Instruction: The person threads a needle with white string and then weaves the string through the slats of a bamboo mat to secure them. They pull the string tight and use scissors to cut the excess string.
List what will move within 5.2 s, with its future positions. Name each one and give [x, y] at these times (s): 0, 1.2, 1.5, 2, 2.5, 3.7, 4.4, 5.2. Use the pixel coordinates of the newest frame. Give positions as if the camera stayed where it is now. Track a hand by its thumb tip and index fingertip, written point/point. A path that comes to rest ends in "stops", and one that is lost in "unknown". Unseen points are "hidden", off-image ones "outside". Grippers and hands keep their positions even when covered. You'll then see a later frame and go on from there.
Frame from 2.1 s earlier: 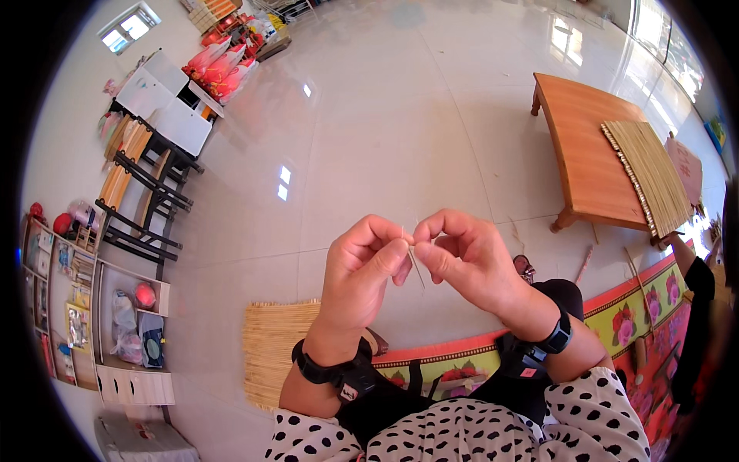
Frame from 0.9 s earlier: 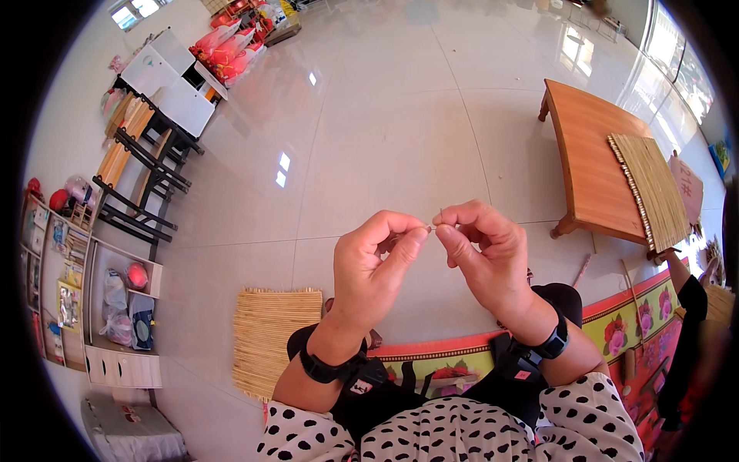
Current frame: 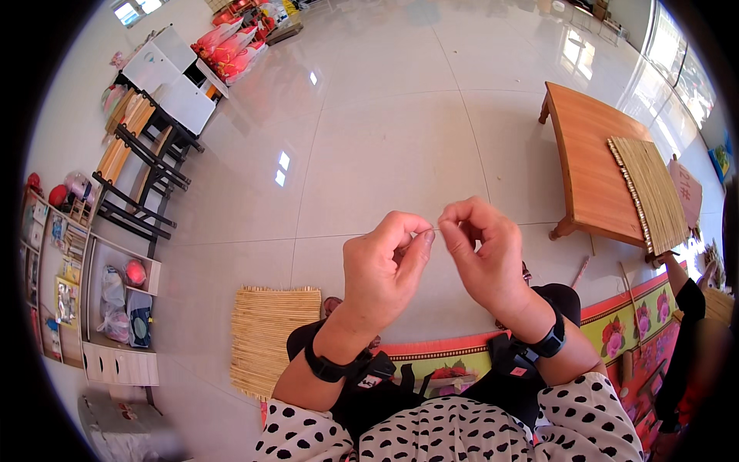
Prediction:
metal needle: [423, 232] [428, 229] [427, 228] [427, 229] [427, 229] [429, 227] [430, 240] [432, 255]
right hand: [443, 223]/[449, 221] [427, 240]/[429, 234] [428, 242]/[430, 235] [427, 243]/[428, 234] [427, 243]/[427, 235] [427, 244]/[427, 234] [421, 246]/[420, 235] [443, 225]/[448, 227]

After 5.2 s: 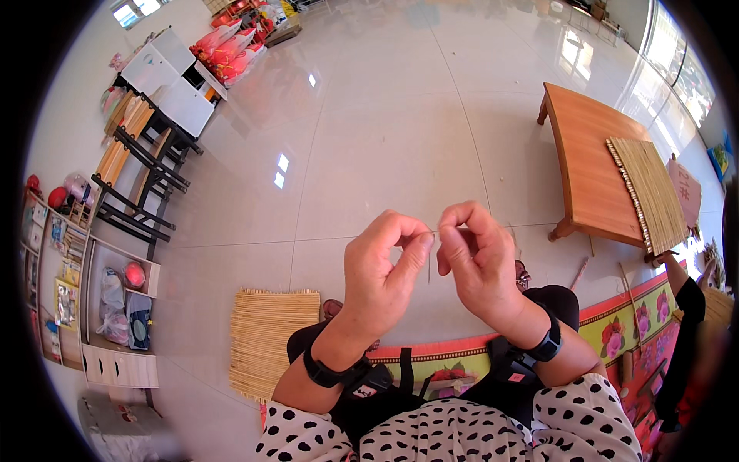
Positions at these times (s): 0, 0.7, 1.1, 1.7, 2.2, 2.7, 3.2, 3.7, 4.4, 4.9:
metal needle: [430, 259] [422, 230] [424, 229] [423, 230] [421, 230] [420, 231] hidden hidden hidden [428, 258]
white string: [436, 232] [424, 233] [425, 233] [424, 234] [423, 235] [422, 236] [422, 237] [421, 238] [420, 241] [430, 232]
left hand: [427, 235]/[421, 238] [410, 228]/[406, 227] [415, 233]/[408, 229] [412, 231]/[411, 228] [414, 233]/[409, 229] [415, 232]/[409, 230] [415, 232]/[409, 229] [416, 231]/[411, 229] [415, 228]/[414, 229] [427, 238]/[427, 239]
right hand: [440, 228]/[446, 230] [421, 248]/[423, 241] [422, 247]/[422, 239] [422, 246]/[421, 236] [422, 247]/[420, 237] [423, 246]/[422, 238] [421, 245]/[423, 238] [421, 247]/[421, 239] [419, 249]/[420, 240] [435, 236]/[429, 228]

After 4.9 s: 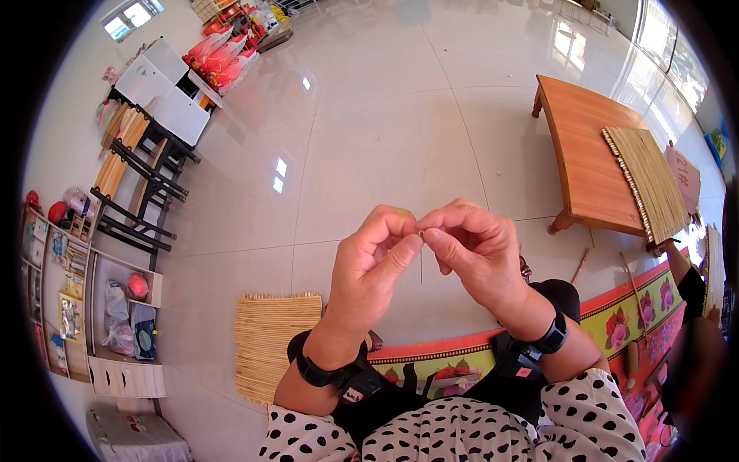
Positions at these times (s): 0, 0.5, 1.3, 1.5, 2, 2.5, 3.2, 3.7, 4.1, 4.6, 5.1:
metal needle: [420, 259] [424, 265] [420, 260] [420, 266] [411, 268] [406, 268] [424, 261] [372, 215] [330, 201] [261, 205] [364, 211]
white string: [420, 232] [425, 235] [422, 232] [423, 235] [423, 230] [430, 235] [430, 232] [413, 225] [397, 202] [375, 185] [398, 227]
left hand: [418, 238]/[418, 239] [425, 241]/[421, 245] [418, 238]/[420, 242] [421, 241]/[424, 245] [405, 239]/[414, 247] [409, 238]/[418, 245] [418, 238]/[413, 217] [381, 216]/[393, 214] [321, 197]/[341, 196] [249, 203]/[264, 196] [366, 207]/[376, 209]
right hand: [425, 236]/[419, 228] [431, 234]/[432, 235] [429, 232]/[425, 230] [426, 231]/[423, 232] [446, 212]/[435, 217] [425, 243]/[421, 234] [437, 216]/[429, 223] [433, 216]/[423, 222] [460, 188]/[451, 195] [519, 171]/[515, 165] [438, 223]/[409, 202]

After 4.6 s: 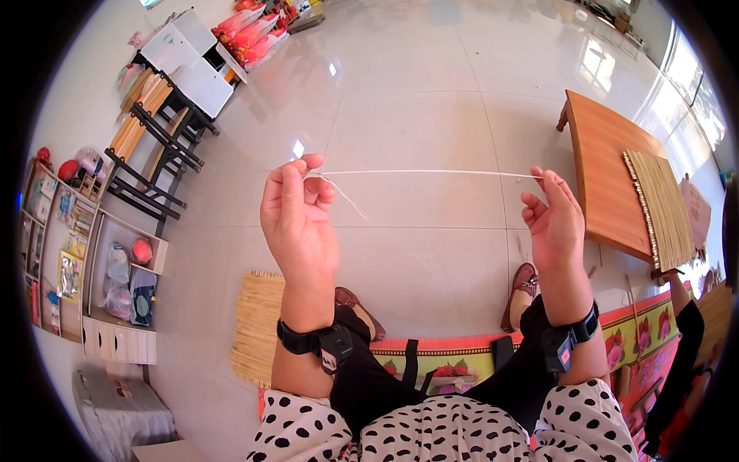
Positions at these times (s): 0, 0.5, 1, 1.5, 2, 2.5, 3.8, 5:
metal needle: [298, 174] [404, 194] [258, 182] [213, 218] [217, 214] [355, 198] [531, 187] [375, 386]
white string: [416, 171] [436, 214] [380, 201] [369, 217] [360, 197] [387, 236] [350, 200] [356, 413]
left hand: [286, 171]/[302, 166] [408, 190]/[416, 193] [236, 178]/[245, 177] [197, 219]/[204, 217] [198, 215]/[207, 211] [354, 198]/[366, 199] [181, 225]/[188, 225] [359, 404]/[356, 404]
right hand: [549, 178]/[544, 173] [473, 216]/[445, 192] [495, 215]/[489, 236] [523, 209]/[524, 222] [557, 184]/[562, 187] [499, 193]/[482, 181] [552, 167]/[543, 172] [388, 404]/[380, 404]

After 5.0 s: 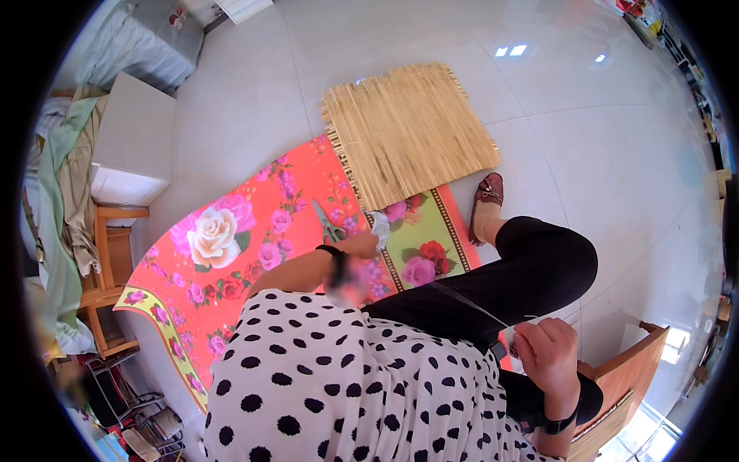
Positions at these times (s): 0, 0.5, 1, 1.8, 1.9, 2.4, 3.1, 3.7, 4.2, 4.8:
metal needle: [538, 318] [544, 335] [553, 341] [542, 342] [550, 344] [549, 355] [544, 351] [543, 358] [544, 380] hidden
white string: [476, 306] [478, 306] [482, 307] [485, 307] [490, 308] [491, 314] [487, 313] [499, 320] [510, 335] [529, 391]
bamboo slat mat: [406, 133] [406, 133] [405, 133] [409, 114] [412, 106] [428, 104] [421, 108] [475, 95] [642, 215] [596, 322]
left hand: [378, 252]/[372, 247] [370, 194]/[361, 195] [356, 185]/[357, 190] [362, 149]/[364, 147] [367, 137]/[370, 134] [378, 113]/[388, 116] [386, 136]/[390, 140] [417, 134]/[418, 123] [553, 223]/[563, 196] [515, 308]/[528, 286]
right hand: [519, 336]/[523, 333] [540, 350]/[543, 346] [554, 345]/[556, 344] [545, 348]/[549, 346] [547, 347]/[552, 345] [543, 361]/[548, 358] [538, 354]/[543, 354] [538, 359]/[543, 359] [538, 380]/[541, 378] [531, 407]/[533, 412]

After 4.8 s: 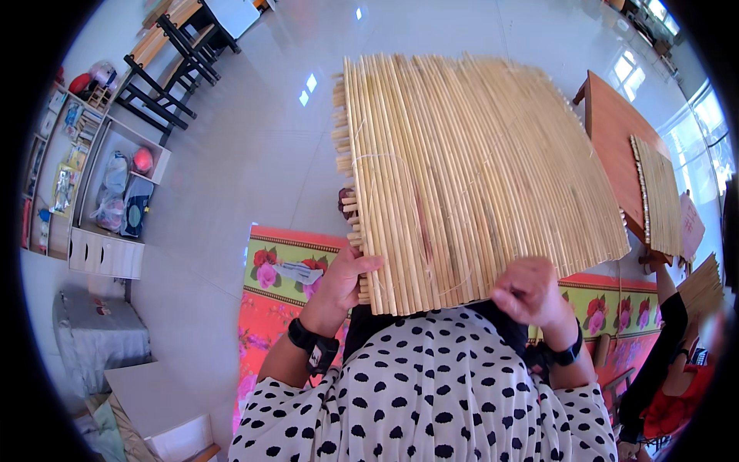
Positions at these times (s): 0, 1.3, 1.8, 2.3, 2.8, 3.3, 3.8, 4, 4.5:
white string: [468, 289] [465, 285] [475, 274] [466, 280] [471, 276] [490, 269] [503, 272] [482, 261] [424, 281]
left hand: [381, 259]/[386, 232] [405, 265]/[408, 250] [400, 269]/[398, 261] [333, 119]/[330, 116] [340, 38]/[355, 22] [442, 210]/[468, 184] [489, 283]/[490, 276] [453, 267]/[452, 265] [406, 232]/[410, 232]
right hand: [489, 295]/[503, 294] [481, 291]/[497, 287] [480, 297]/[497, 291] [480, 299]/[497, 296] [481, 299]/[497, 296] [516, 292]/[494, 257] [535, 283]/[498, 243] [500, 279]/[491, 253] [465, 279]/[459, 270]

